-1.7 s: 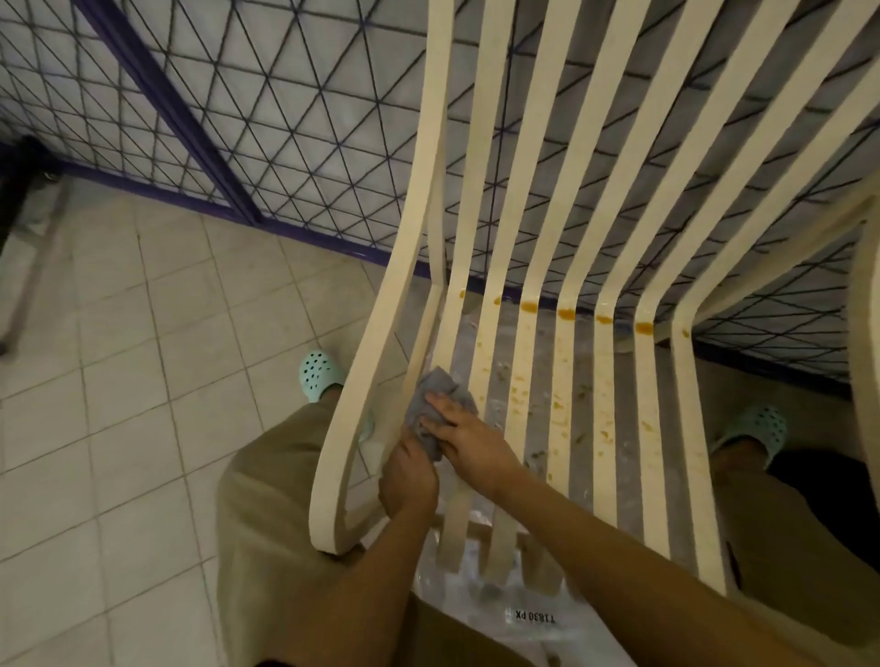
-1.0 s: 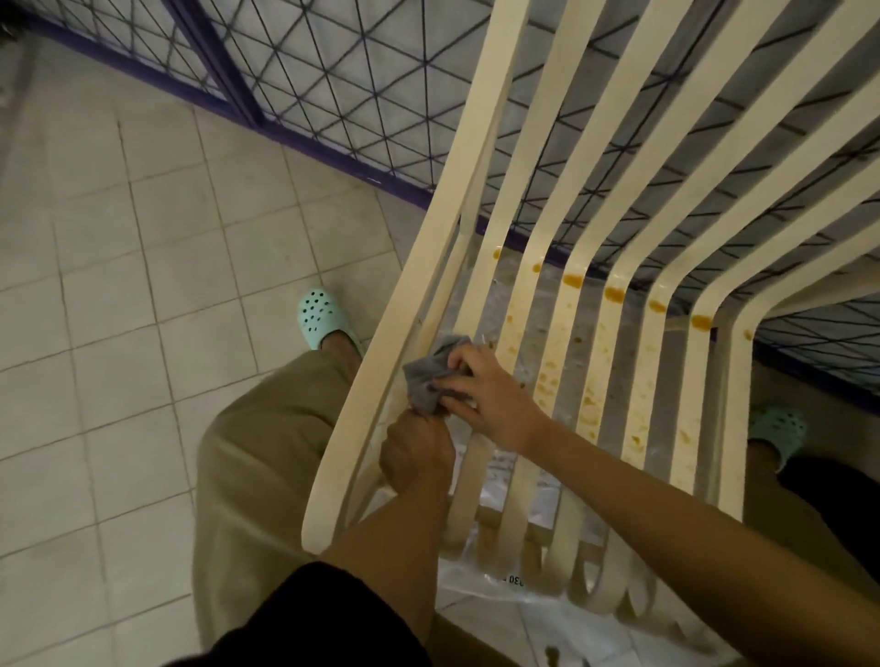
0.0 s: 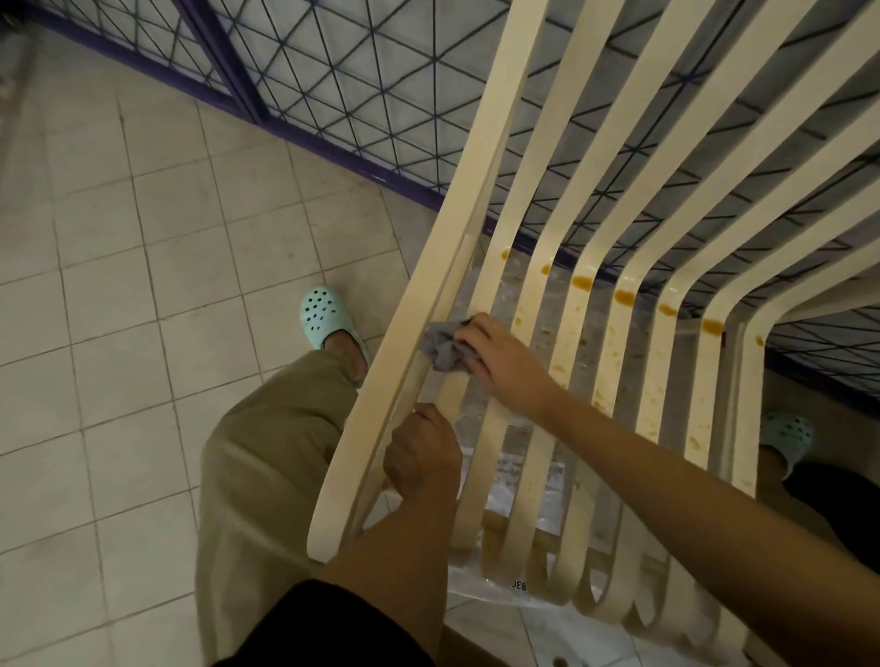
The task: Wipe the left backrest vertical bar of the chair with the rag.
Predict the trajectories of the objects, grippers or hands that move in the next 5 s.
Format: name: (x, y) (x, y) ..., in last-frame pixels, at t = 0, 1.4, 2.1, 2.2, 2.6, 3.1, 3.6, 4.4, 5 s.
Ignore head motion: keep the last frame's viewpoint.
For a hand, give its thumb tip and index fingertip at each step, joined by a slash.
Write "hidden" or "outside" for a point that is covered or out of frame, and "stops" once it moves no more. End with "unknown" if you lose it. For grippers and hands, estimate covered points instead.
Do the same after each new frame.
gray cleaning rag: (445, 347) (466, 283) (427, 389) (430, 385) (469, 277) (464, 288) (426, 391) (473, 264) (522, 168)
left hand: (433, 441)/(430, 443) (431, 416)/(436, 440) (430, 404)/(425, 425) (422, 402)/(421, 426) (429, 412)/(446, 442) (422, 406)/(439, 440) (431, 404)/(428, 429) (463, 322)/(458, 337) (459, 321)/(452, 323)
right hand: (459, 349)/(455, 342) (488, 302)/(477, 276) (449, 394)/(441, 384) (453, 389)/(445, 381) (491, 286)/(485, 275) (484, 305)/(474, 279) (439, 398)/(437, 387) (493, 269)/(482, 253) (537, 171)/(531, 180)

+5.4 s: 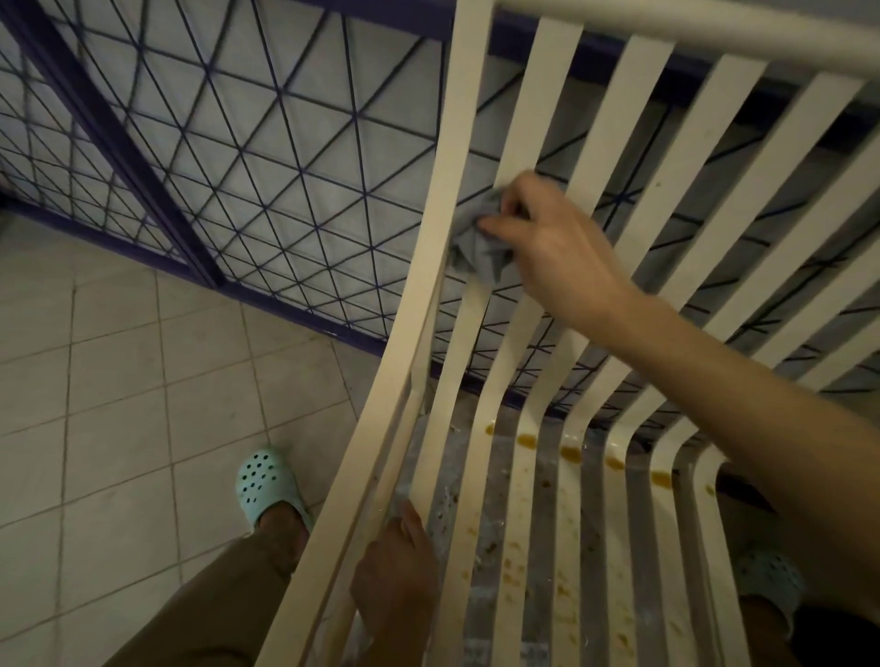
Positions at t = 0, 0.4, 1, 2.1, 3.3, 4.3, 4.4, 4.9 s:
gray cleaning rag: (483, 241) (505, 153) (520, 99) (492, 257) (472, 323) (417, 469) (408, 505) outside
left hand: (405, 500)/(415, 536) (406, 500)/(415, 539) (456, 450)/(449, 421) (431, 330)/(398, 317) (431, 322)/(400, 315) (431, 323)/(399, 318) (427, 329)/(396, 313) (389, 466)/(358, 376)
right hand: (486, 236)/(492, 224) (519, 159)/(520, 140) (564, 92)/(545, 66) (499, 321)/(468, 268) (473, 376)/(449, 328) (420, 502)/(400, 483) (408, 542)/(390, 523) outside

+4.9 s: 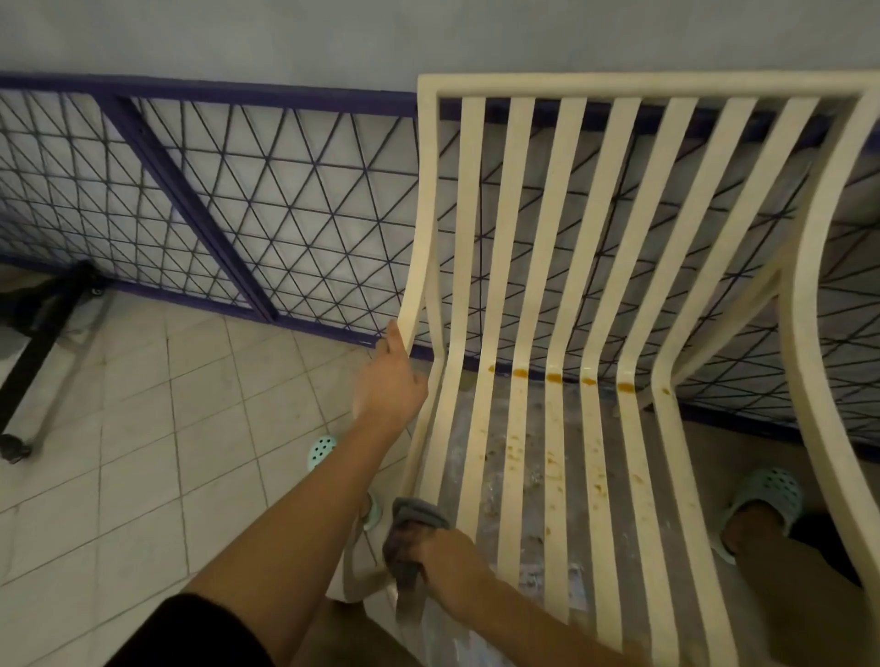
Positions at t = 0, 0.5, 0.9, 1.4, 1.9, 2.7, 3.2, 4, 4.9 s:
gray cleaning rag: (411, 534) (463, 517) (466, 522) (478, 433) (476, 459) (470, 503) (481, 407) (471, 460) (478, 469)
left hand: (413, 370)/(387, 317) (416, 374)/(389, 321) (417, 367)/(389, 320) (417, 361)/(393, 327) (411, 358)/(392, 327) (416, 344)/(397, 326) stops
right hand: (424, 559)/(402, 556) (458, 540)/(456, 525) (426, 575)/(441, 541) (456, 473)/(464, 434) (444, 506)/(463, 457) (437, 556)/(451, 501) (474, 450)/(468, 408) (480, 442)/(485, 427) (471, 519)/(463, 464)

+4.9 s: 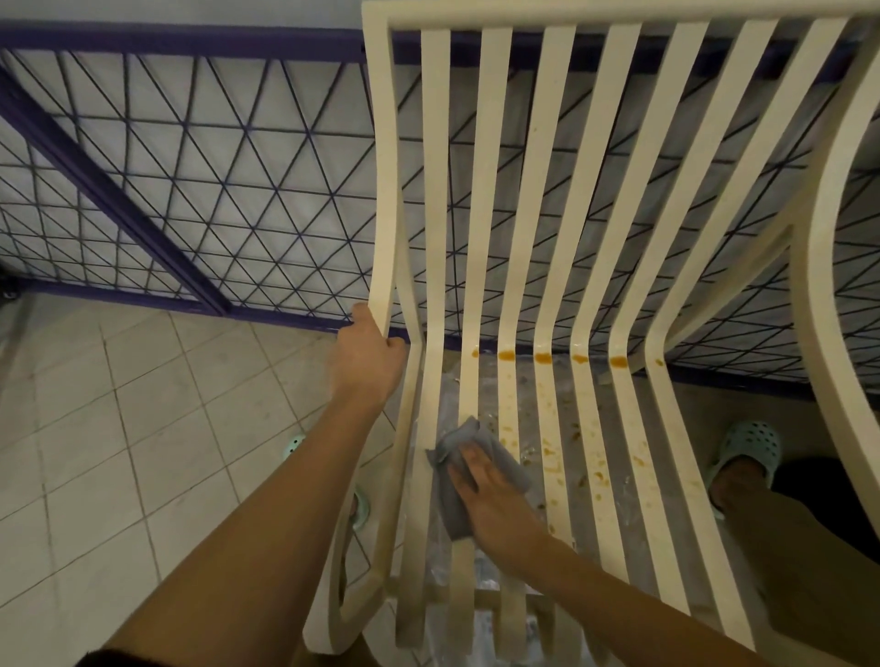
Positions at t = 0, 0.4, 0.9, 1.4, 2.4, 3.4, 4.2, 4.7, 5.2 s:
gray cleaning rag: (470, 468) (473, 391) (475, 365) (470, 435) (469, 364) (464, 487) (469, 382) (474, 350) (474, 298)
left hand: (389, 334)/(364, 314) (390, 332)/(368, 312) (391, 332)/(369, 312) (389, 336)/(365, 315) (394, 333)/(369, 297) (391, 335)/(367, 304) (405, 264)/(374, 202) (399, 275)/(372, 241) (397, 277)/(375, 247)
right hand: (467, 523)/(453, 465) (458, 419)/(458, 377) (450, 398)/(462, 353) (445, 522)/(452, 464) (458, 404)/(462, 361) (435, 580)/(457, 465) (474, 391)/(480, 356) (480, 334)/(477, 332) (472, 274)/(475, 276)

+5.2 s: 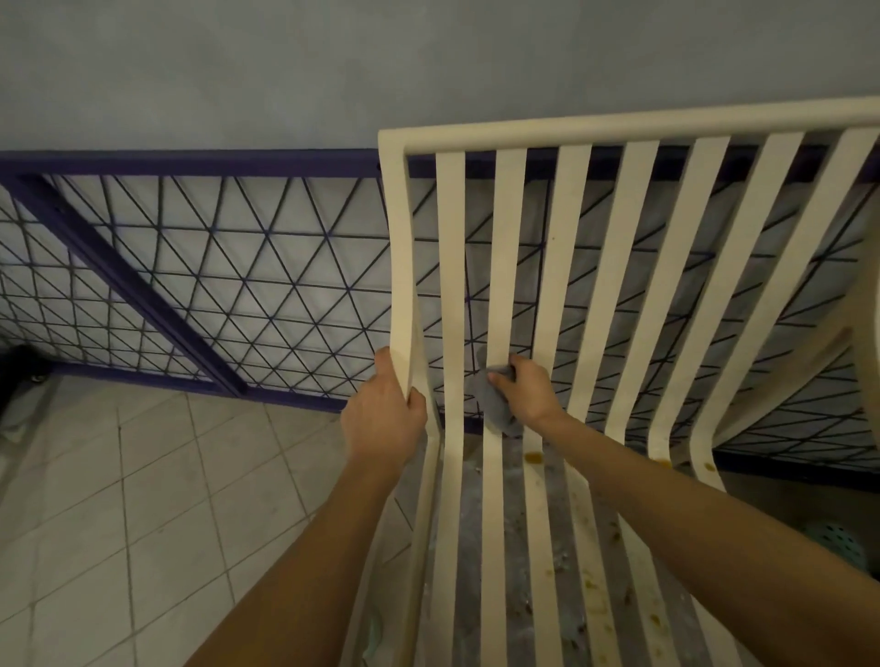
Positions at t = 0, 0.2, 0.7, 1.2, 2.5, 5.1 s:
gray cleaning rag: (495, 399) (495, 365) (499, 279) (497, 197) (491, 203) (480, 655)
left hand: (412, 386)/(389, 355) (411, 385)/(388, 353) (415, 383)/(391, 353) (412, 385)/(394, 351) (414, 382)/(390, 350) (417, 423)/(382, 363)
right hand: (491, 373)/(495, 374) (495, 340)/(499, 345) (502, 240)/(500, 243) (510, 158)/(500, 159) (515, 175)/(497, 179) (509, 612)/(491, 643)

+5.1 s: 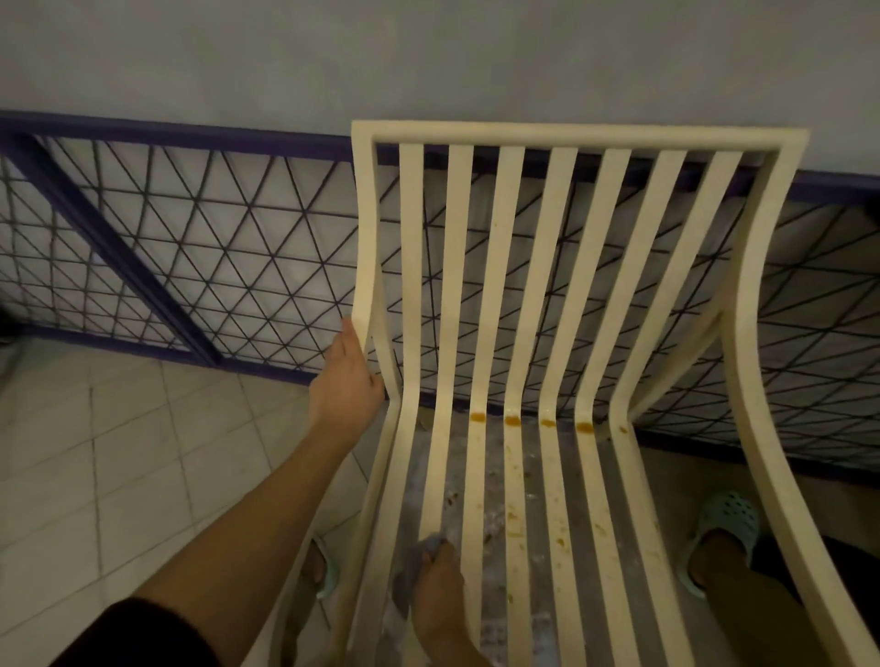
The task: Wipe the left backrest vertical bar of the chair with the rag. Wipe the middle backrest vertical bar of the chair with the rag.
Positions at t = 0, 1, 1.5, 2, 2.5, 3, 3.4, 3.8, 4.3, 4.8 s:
gray cleaning rag: (415, 568) (461, 602) (471, 594) (471, 541) (472, 493) (473, 482) (471, 549) (482, 524) (489, 504) (487, 482)
left hand: (373, 373)/(346, 320) (428, 601)/(418, 572) (421, 557)/(426, 566) (437, 562)/(435, 517) (444, 552)/(438, 508) (436, 558)/(433, 521) (436, 540)/(425, 498) (435, 507)/(426, 474) (437, 495)/(428, 463) (492, 506)/(489, 483)
right hand: (443, 536)/(425, 558) (475, 594)/(458, 593) outside/(462, 573) (420, 597)/(456, 518) (449, 544)/(463, 493) (459, 524)/(469, 467) (447, 578)/(446, 541) (457, 560)/(456, 527) (477, 541)/(472, 497) (494, 476)/(491, 446)

